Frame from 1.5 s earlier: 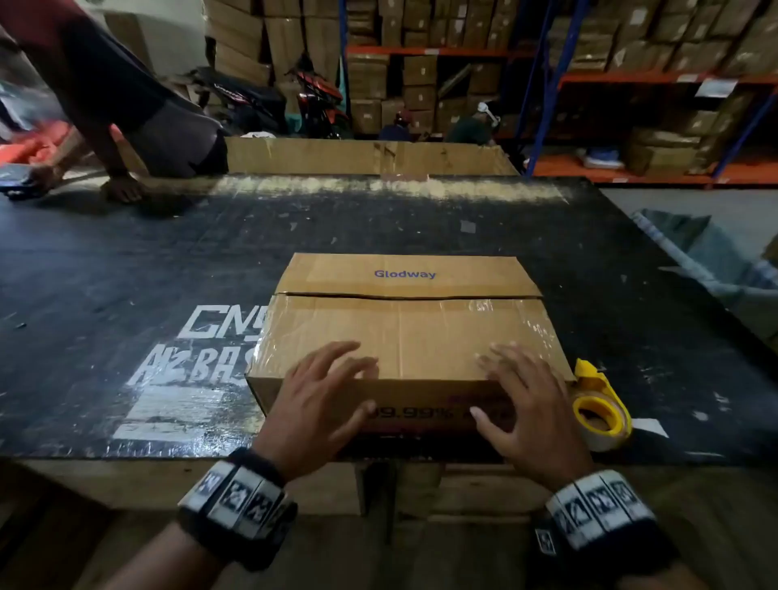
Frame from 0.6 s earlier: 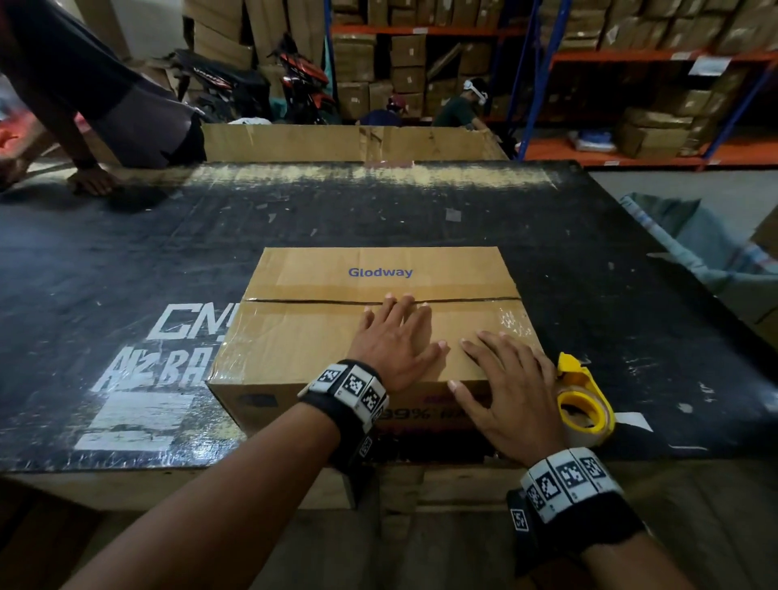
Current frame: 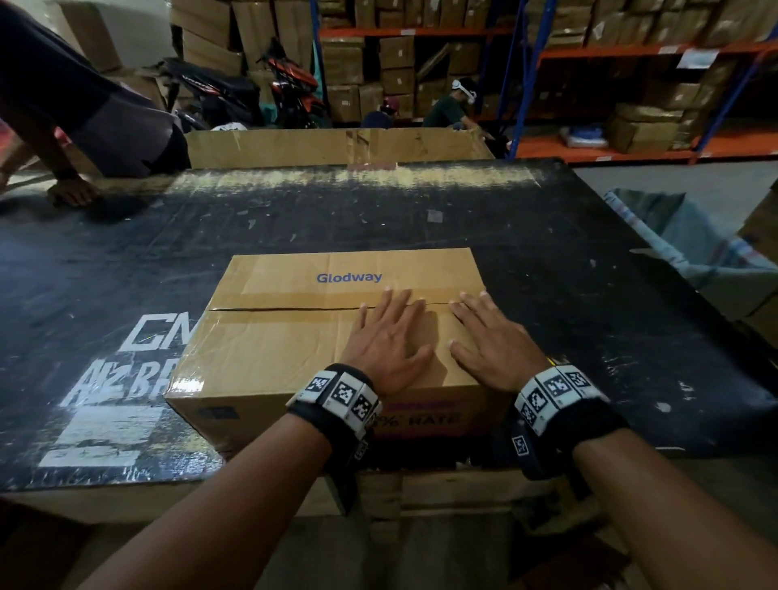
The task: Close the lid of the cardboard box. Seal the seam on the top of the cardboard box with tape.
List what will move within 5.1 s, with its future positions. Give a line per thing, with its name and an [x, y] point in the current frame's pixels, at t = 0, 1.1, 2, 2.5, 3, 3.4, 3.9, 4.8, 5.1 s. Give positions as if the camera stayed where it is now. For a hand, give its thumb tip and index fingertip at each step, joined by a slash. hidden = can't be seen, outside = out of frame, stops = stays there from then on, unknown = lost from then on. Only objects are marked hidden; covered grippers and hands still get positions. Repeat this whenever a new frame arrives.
brown Glodway cardboard box: [343, 341] [340, 338] [364, 339] [364, 340] [358, 337] stops
yellow tape cutter with clear tape roll: hidden [544, 396] [463, 268] [357, 245] [247, 270] [253, 271] [233, 273] [229, 281] [227, 282]
left hand: [430, 343]/[420, 298] [451, 340]/[447, 305] [373, 325]/[357, 287] [266, 338]/[269, 302] [189, 301]/[194, 295] [194, 269]/[197, 258] [183, 281]/[180, 275] [205, 326]/[205, 289] [213, 329]/[207, 288]
right hand: [449, 339]/[453, 300] [553, 397]/[557, 386] [467, 284]/[458, 230] [364, 260]/[341, 209] [255, 289]/[235, 238] [259, 293]/[233, 237] [218, 282]/[214, 249] [201, 290]/[200, 267] [206, 293]/[198, 266]

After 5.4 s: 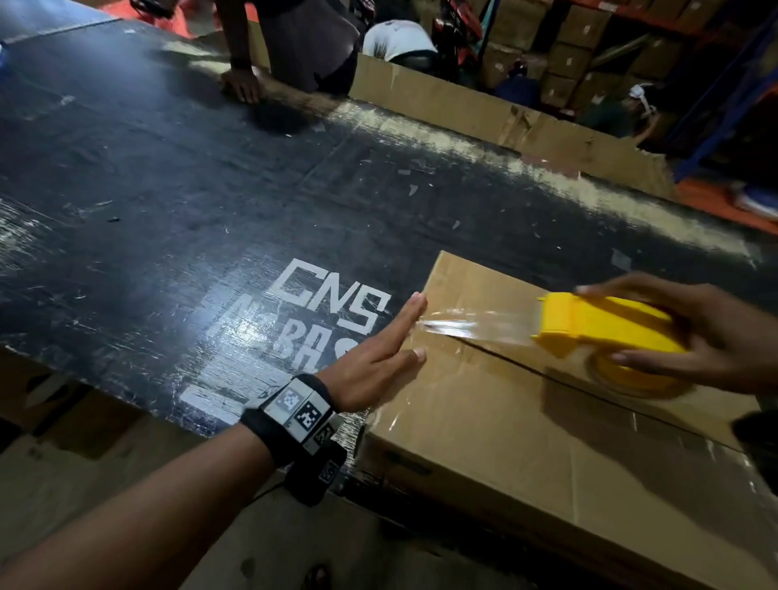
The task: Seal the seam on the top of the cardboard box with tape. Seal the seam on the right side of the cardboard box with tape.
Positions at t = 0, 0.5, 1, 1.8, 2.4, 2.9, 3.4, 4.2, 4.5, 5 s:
yellow tape cutter with clear tape roll: [547, 340] [691, 394] [705, 401] outside outside outside outside outside outside outside
left hand: [421, 354]/[422, 300] [442, 350]/[454, 292] [536, 408]/[530, 337] [609, 451]/[548, 353] [750, 541]/[700, 414] [753, 545]/[703, 419] outside outside outside [745, 335]/[753, 329]

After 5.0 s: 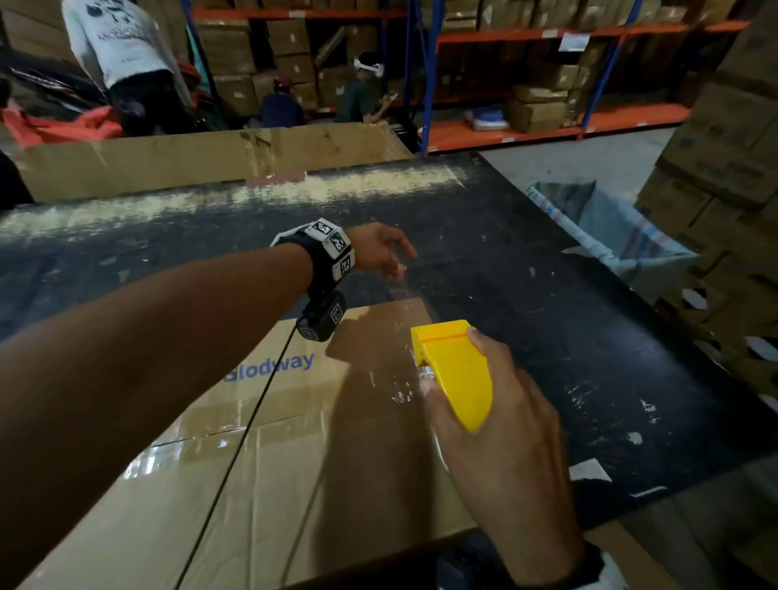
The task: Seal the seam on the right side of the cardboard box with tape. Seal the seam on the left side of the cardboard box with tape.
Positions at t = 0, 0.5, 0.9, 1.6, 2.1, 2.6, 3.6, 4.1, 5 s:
yellow tape cutter with clear tape roll: [452, 375] [440, 367] [433, 367] [480, 489] outside outside outside outside outside
left hand: [402, 273]/[412, 261] [405, 296]/[417, 286] [409, 282]/[433, 268] [404, 346]/[431, 307] [405, 353]/[434, 312] [482, 491]/[500, 393] outside outside/[284, 560] [125, 319]/[153, 308]
right hand: [424, 382]/[471, 325] [413, 373]/[457, 322] [407, 375]/[447, 327] [443, 501]/[487, 420] outside outside outside outside outside

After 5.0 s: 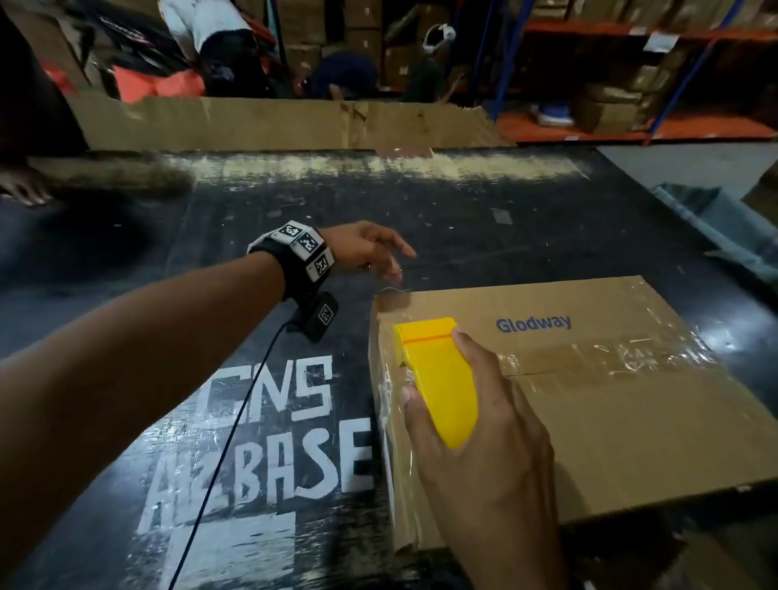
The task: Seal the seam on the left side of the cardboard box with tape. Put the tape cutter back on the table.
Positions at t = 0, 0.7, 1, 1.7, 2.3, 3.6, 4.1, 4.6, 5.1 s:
yellow tape cutter with clear tape roll: [438, 380] [414, 388] [413, 374] [460, 571] outside outside [767, 454] [728, 430] outside
left hand: [390, 266]/[407, 258] [378, 291]/[403, 279] [393, 313]/[420, 299] [404, 370]/[440, 349] [413, 462]/[462, 444] [727, 558]/[731, 474] [733, 495]/[769, 448] [740, 492]/[766, 442] [737, 491]/[737, 447]
right hand: [401, 393]/[453, 322] [385, 397]/[432, 341] [386, 378]/[434, 322] outside/[486, 502] outside outside [774, 457]/[761, 457] [730, 435]/[727, 422] [774, 436]/[749, 388]

